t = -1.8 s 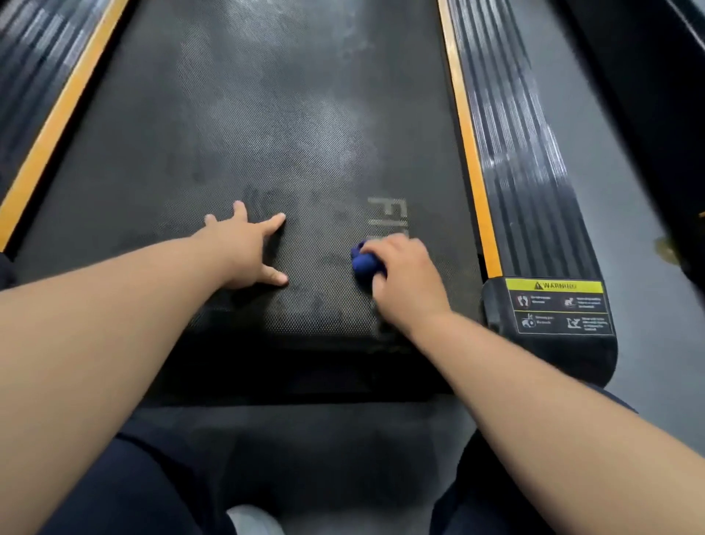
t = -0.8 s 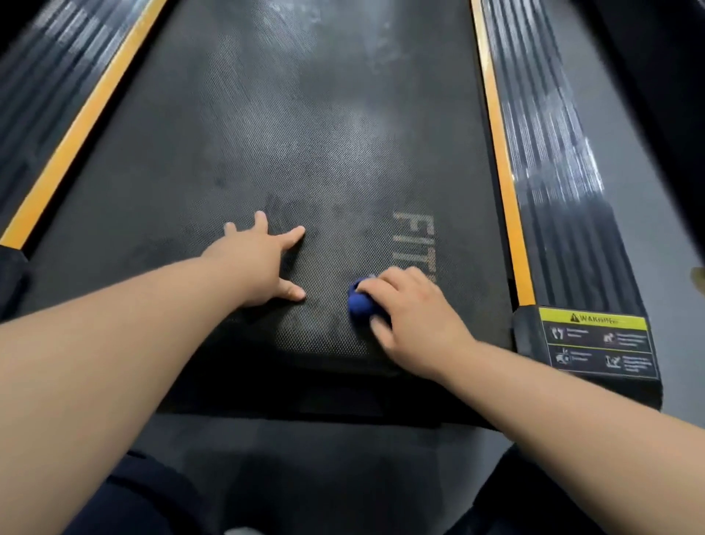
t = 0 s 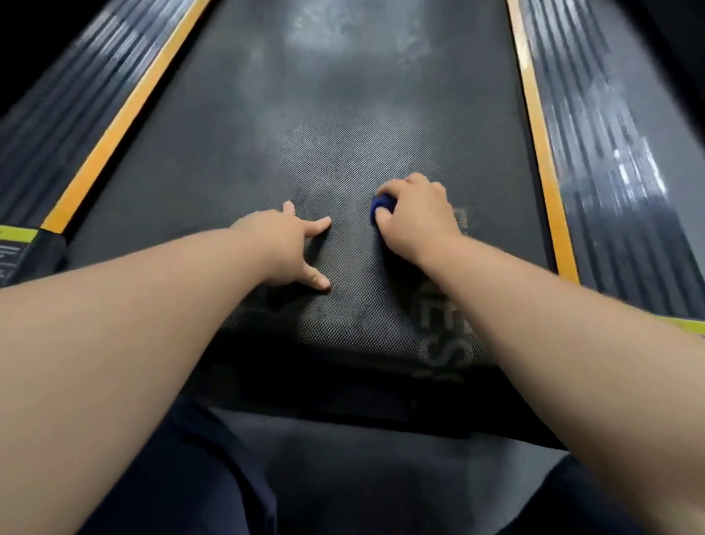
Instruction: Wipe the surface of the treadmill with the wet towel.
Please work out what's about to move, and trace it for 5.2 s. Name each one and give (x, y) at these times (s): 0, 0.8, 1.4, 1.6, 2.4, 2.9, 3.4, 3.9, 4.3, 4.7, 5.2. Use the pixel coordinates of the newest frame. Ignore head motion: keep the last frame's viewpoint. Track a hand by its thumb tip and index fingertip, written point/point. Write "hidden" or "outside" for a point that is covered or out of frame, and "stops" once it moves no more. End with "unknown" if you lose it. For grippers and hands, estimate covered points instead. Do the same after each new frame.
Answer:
blue towel: (383, 207) (342, 313) (326, 273) (338, 183) (297, 266) (316, 178) (327, 186) (313, 203) (269, 293) (271, 273) (245, 264)
left hand: (331, 285)/(329, 214) (302, 263)/(305, 208) (266, 261)/(283, 207) (265, 264)/(284, 207) (267, 265)/(284, 208) (266, 262)/(283, 208) (264, 263)/(273, 210) (261, 261)/(266, 210) (265, 258)/(267, 207) (254, 257)/(264, 200) (228, 269)/(247, 197)
right hand: (376, 202)/(372, 194) (344, 329)/(338, 313) (323, 277)/(318, 269) (338, 181)/(338, 173) (297, 268)/(294, 256) (312, 176)/(314, 167) (319, 185)/(317, 173) (305, 198)/(307, 182) (272, 296)/(260, 274) (281, 277)/(274, 254) (264, 273)/(251, 255)

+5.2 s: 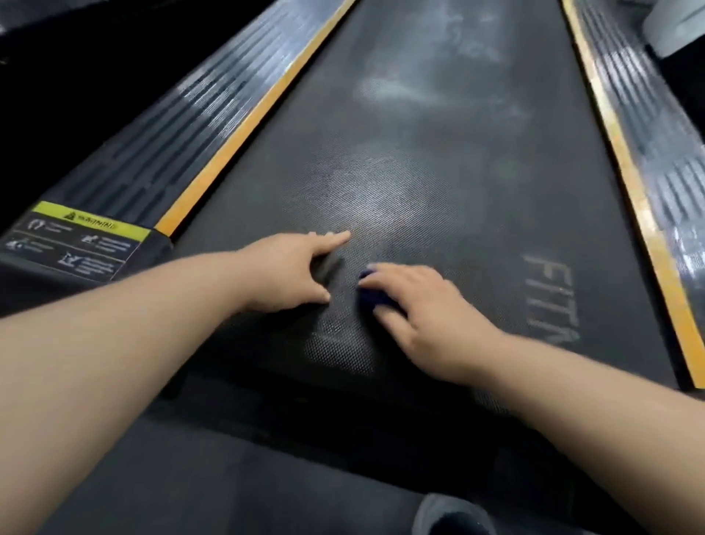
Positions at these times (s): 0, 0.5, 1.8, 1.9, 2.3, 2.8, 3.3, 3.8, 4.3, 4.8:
blue towel: (374, 292) (411, 345) (420, 316) (401, 302) (428, 305) (403, 250) (391, 243) (365, 191) (276, 254) (228, 275)
left hand: (329, 295)/(357, 225) (421, 359)/(415, 329) (417, 322)/(419, 302) (401, 308)/(404, 289) (432, 318)/(437, 305) (401, 261)/(409, 244) (388, 251)/(393, 242) (415, 220)/(423, 208) (195, 230)/(186, 188) (173, 223)/(172, 188)
right hand: (376, 304)/(357, 283) (464, 265)/(449, 251) (481, 250)/(465, 236) (473, 247)/(458, 234) (470, 248)/(457, 235) (468, 245)/(459, 235) (471, 245)/(461, 236) (460, 237)/(450, 228) (272, 271)/(274, 263) (232, 292)/(222, 268)

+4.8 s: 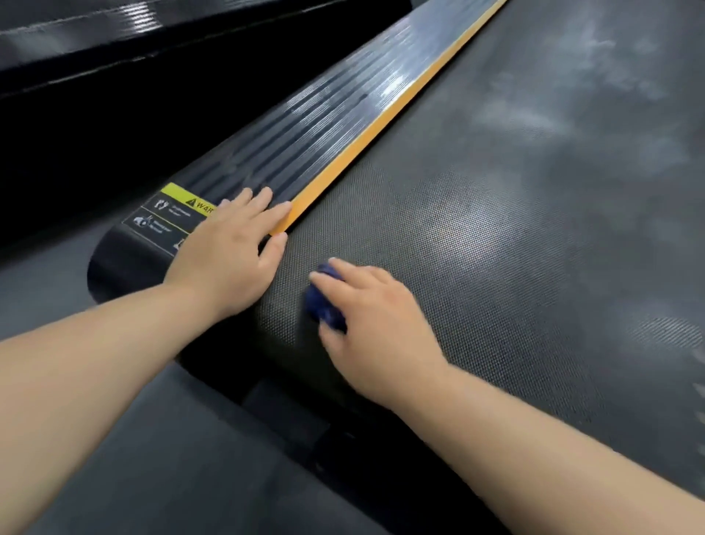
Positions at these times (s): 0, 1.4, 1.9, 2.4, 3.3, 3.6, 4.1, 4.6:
blue towel: (326, 298) (305, 272) (342, 205) (329, 216) (384, 353) (308, 294) (648, 458) (548, 397)
left hand: (280, 230)/(286, 194) (235, 235)/(266, 209) (236, 233)/(266, 208) (234, 233)/(264, 209) (246, 281)/(276, 261) (257, 285)/(289, 246) (393, 364)/(410, 312) (461, 437)/(472, 362)
right hand: (327, 317)/(319, 287) (284, 273)/(287, 251) (338, 207)/(352, 195) (314, 228)/(333, 212) (380, 367)/(396, 349) (300, 301)/(313, 262) (639, 464)/(645, 429) (536, 395)/(539, 363)

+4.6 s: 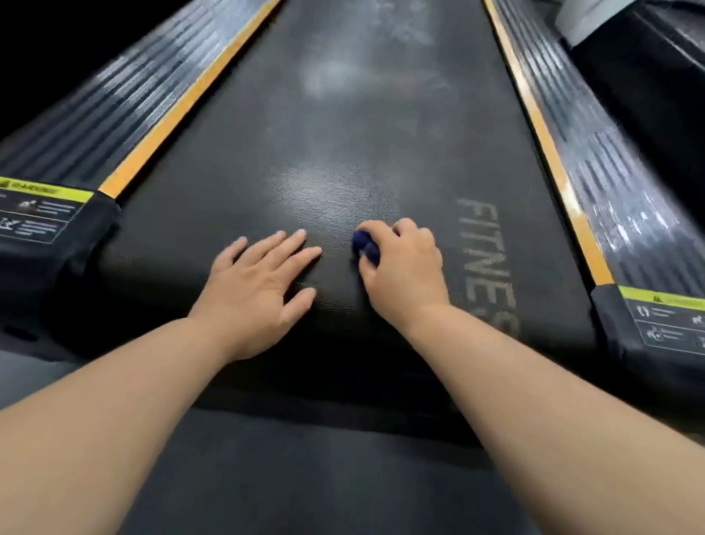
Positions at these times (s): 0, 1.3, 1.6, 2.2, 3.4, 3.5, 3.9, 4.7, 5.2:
blue towel: (367, 246) (573, 334) (505, 336) (213, 290) (172, 337) (126, 328) (243, 327) (381, 340) (499, 358)
left hand: (311, 289)/(317, 246) (573, 376)/(586, 361) (493, 353)/(509, 346) (202, 308)/(221, 282) (162, 340)/(162, 333) (123, 333)/(113, 325) (234, 333)/(231, 324) (379, 344)/(373, 339) (516, 357)/(498, 345)
right hand: (360, 249)/(360, 229) (666, 335)/(645, 325) (631, 337)/(613, 317) (349, 274)/(344, 259) (327, 288)/(325, 263) (324, 288)/(322, 262) (322, 285)/(320, 262) (529, 298)/(521, 280) (654, 320)/(630, 304)

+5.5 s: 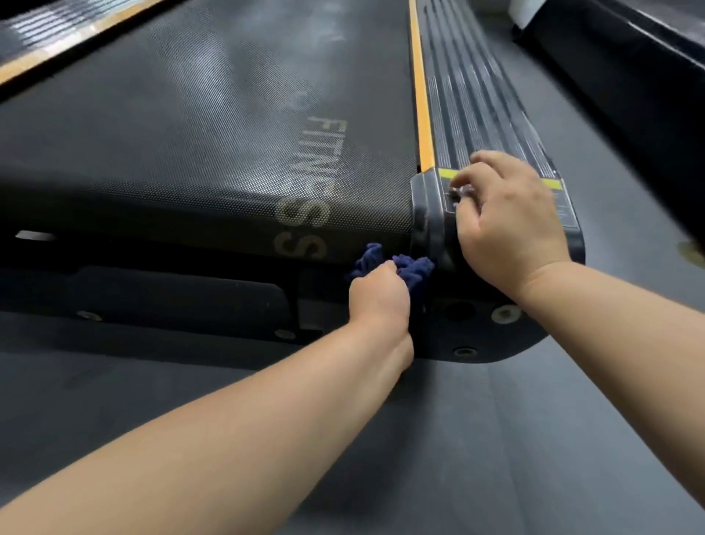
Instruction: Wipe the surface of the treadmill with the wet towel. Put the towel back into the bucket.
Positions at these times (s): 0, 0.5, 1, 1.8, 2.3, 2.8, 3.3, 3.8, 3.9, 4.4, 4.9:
blue towel: (366, 247) (421, 205) (464, 216) (429, 141) (329, 203) (228, 184) outside outside outside hidden hidden
right hand: (467, 193)/(457, 183) (505, 154)/(482, 150) (477, 200)/(458, 188) (441, 142)/(435, 116) (339, 156)/(350, 149) (325, 155)/(303, 149) (107, 135)/(159, 185) (150, 78)/(192, 138) outside/(211, 77) unknown

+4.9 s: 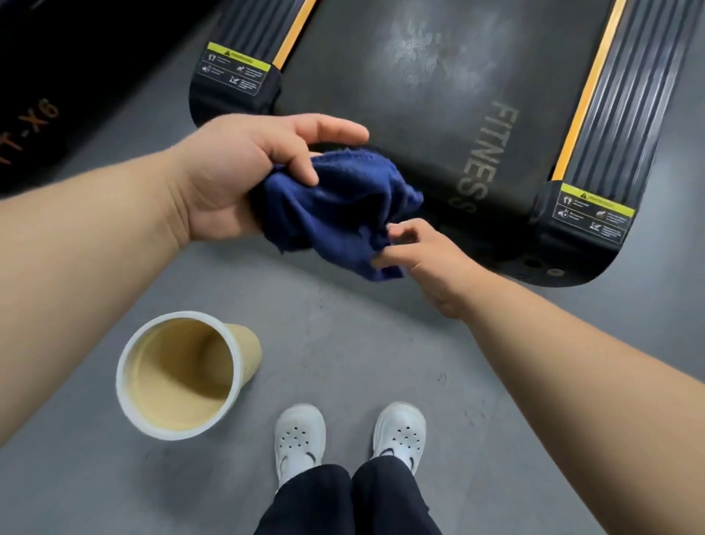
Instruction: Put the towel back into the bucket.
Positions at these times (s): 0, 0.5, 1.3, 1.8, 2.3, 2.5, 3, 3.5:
blue towel: (336, 212) (345, 261) (376, 264) (339, 293) (304, 322) (275, 329) (184, 391) (234, 366)
left hand: (312, 186)/(375, 148) (261, 214)/(302, 232) (307, 264)/(295, 253) (256, 271)/(267, 269) (293, 313)/(292, 329) (255, 371)/(295, 355) (139, 385)/(179, 377) (204, 365)/(197, 346)
right hand: (366, 264)/(377, 238) (374, 218)/(328, 236) (443, 236)/(448, 217) (410, 306)/(417, 306) (301, 315)/(298, 310) (264, 335)/(266, 325) (171, 379)/(177, 363) (249, 368)/(244, 349)

